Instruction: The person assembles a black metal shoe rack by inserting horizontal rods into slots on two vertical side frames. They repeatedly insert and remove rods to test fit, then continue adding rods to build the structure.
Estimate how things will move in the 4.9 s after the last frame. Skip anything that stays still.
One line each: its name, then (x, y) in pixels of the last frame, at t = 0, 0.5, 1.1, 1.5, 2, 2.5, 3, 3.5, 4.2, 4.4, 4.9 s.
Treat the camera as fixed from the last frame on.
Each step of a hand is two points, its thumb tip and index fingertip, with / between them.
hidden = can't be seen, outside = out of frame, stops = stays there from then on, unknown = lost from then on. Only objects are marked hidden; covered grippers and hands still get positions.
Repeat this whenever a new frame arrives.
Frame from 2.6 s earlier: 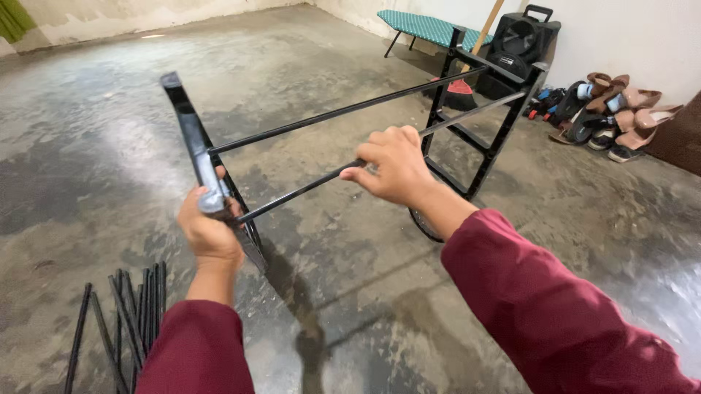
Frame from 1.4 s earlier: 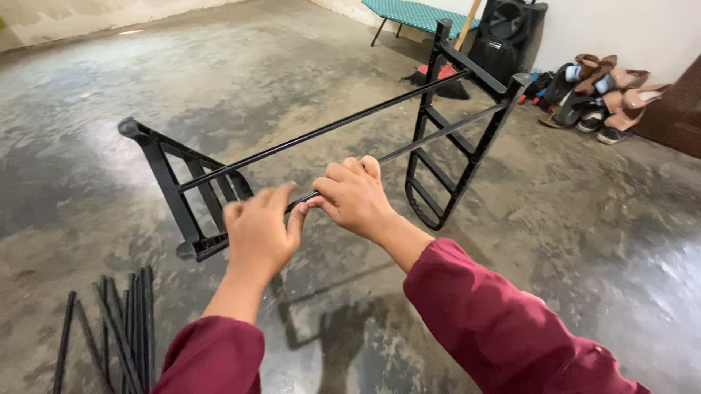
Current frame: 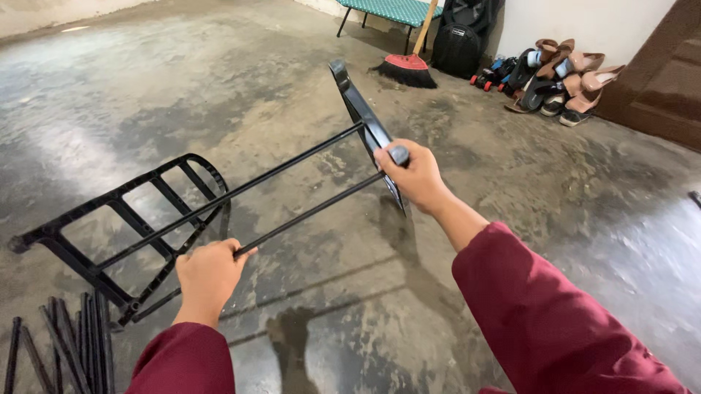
black ladder-shaped side frame: (137, 224) (160, 231) (186, 245) (190, 251) (185, 254) (188, 253) (190, 255) (190, 254) (182, 249) (179, 246) (189, 242)
black ladder-shaped side frame: (372, 131) (382, 166) (371, 180) (362, 178) (352, 182) (355, 182) (360, 179) (363, 178) (363, 178) (365, 181) (381, 198)
black metal rod: (268, 235) (295, 268) (319, 281) (323, 281) (314, 283) (314, 288) (321, 287) (314, 282) (308, 278) (318, 245) (318, 239)
black metal rod: (235, 193) (267, 230) (284, 259) (285, 257) (274, 263) (280, 260) (283, 259) (285, 260) (275, 263) (279, 266) (302, 283)
left hand: (254, 250)/(235, 256) (288, 285)/(270, 285) (313, 298)/(302, 294) (365, 253)/(359, 249) (369, 239)/(365, 248) (375, 240)/(371, 249) (369, 237)/(372, 244) (364, 243)/(360, 238) (364, 220)/(363, 214) (344, 208)/(343, 203) (338, 203)/(337, 199)
right hand: (377, 155)/(382, 163) (395, 224)/(403, 214) (399, 231)/(397, 225) (394, 230)/(389, 223) (385, 238)/(380, 234) (391, 236)/(383, 225) (394, 230)/(386, 218) (396, 237)/(385, 221) (389, 247)/(380, 224) (387, 255)/(381, 234) (400, 254)/(397, 240)

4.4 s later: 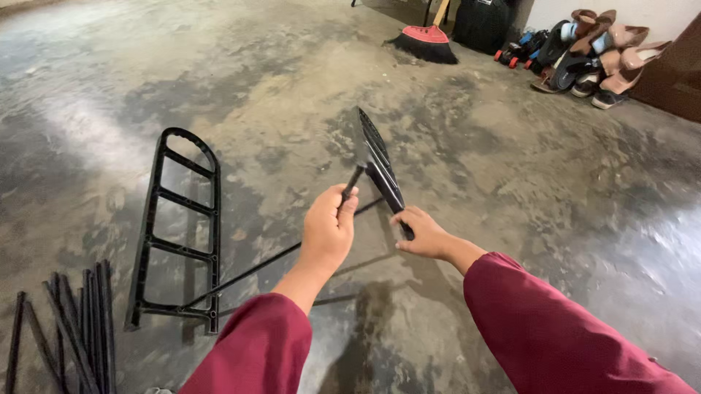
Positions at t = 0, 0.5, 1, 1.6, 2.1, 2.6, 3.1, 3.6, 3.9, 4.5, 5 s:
black ladder-shaped side frame: (181, 227) (192, 223) (191, 215) (191, 215) (191, 215) (191, 215) (191, 215) (191, 215) (191, 215) (188, 216) (206, 217)
black ladder-shaped side frame: (379, 166) (395, 185) (394, 190) (394, 190) (394, 190) (394, 190) (394, 190) (394, 190) (394, 190) (394, 190) (404, 192)
black metal rod: (323, 235) (323, 229) (327, 218) (290, 208) (255, 161) (130, 221) (54, 352) (61, 368) hidden hidden hidden
black metal rod: (283, 254) (306, 272) (307, 287) (307, 287) (307, 287) (307, 287) (307, 287) (307, 287) (307, 287) (307, 287) (326, 281)
left hand: (353, 196)/(352, 191) (346, 191)/(346, 186) (346, 179)/(345, 172) (293, 174)/(285, 156) (244, 273)/(235, 266) (134, 299)/(135, 299) (69, 392)/(59, 390) outside/(56, 372) (133, 344)/(103, 316) (190, 307)/(167, 286) (206, 282)/(195, 269)
right hand: (398, 247)/(393, 224) (412, 246)/(410, 230) (438, 244)/(432, 235) (294, 244)/(298, 239) (240, 185)/(246, 197) (157, 263)/(161, 217) (106, 343)/(106, 292) (105, 364)/(94, 309) (140, 339)/(130, 284) (221, 299)/(219, 254) (252, 298)/(253, 266)

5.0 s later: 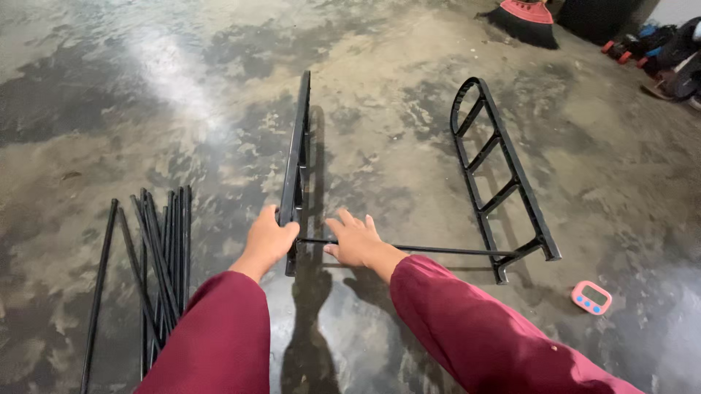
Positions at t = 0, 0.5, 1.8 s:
black ladder-shaped side frame: (297, 164) (308, 165) (316, 159)
black ladder-shaped side frame: (496, 175) (501, 175) (515, 170)
black metal rod: (405, 247) (412, 241) (436, 216)
left hand: (290, 225)/(279, 212) (316, 200)/(294, 181) (328, 183)/(320, 203)
right hand: (327, 249)/(330, 220) (339, 235)/(339, 230) (352, 203)/(350, 205)

